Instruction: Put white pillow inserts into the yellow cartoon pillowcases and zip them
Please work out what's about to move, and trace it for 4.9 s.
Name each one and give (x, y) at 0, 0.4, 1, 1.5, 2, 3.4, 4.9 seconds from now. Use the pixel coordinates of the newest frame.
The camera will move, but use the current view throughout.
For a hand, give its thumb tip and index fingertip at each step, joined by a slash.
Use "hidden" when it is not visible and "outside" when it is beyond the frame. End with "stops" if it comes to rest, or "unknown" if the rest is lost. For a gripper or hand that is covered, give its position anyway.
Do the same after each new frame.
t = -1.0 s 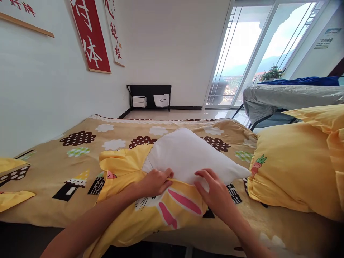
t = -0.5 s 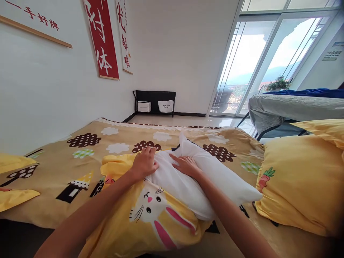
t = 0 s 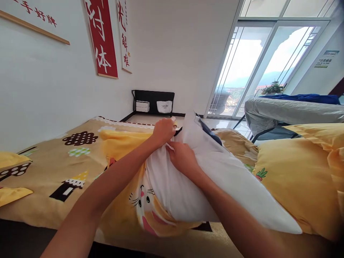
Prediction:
white pillow insert: (210, 179) (190, 179) (183, 199) (189, 199) (203, 184) (202, 191) (202, 194)
yellow bunny pillowcase: (129, 183) (127, 172) (119, 166) (124, 165) (147, 152) (146, 165) (151, 161)
left hand: (172, 126)/(171, 127) (162, 152)/(159, 153) (169, 142)/(171, 141) (165, 162)/(169, 162) (109, 147)/(101, 136) (113, 154)/(112, 144) (109, 140)/(109, 143)
right hand: (169, 147)/(168, 152) (175, 156)/(172, 148) (162, 170)/(162, 161) (183, 158)/(187, 152) (208, 143)/(205, 143) (147, 133)/(158, 135) (176, 141)/(187, 141)

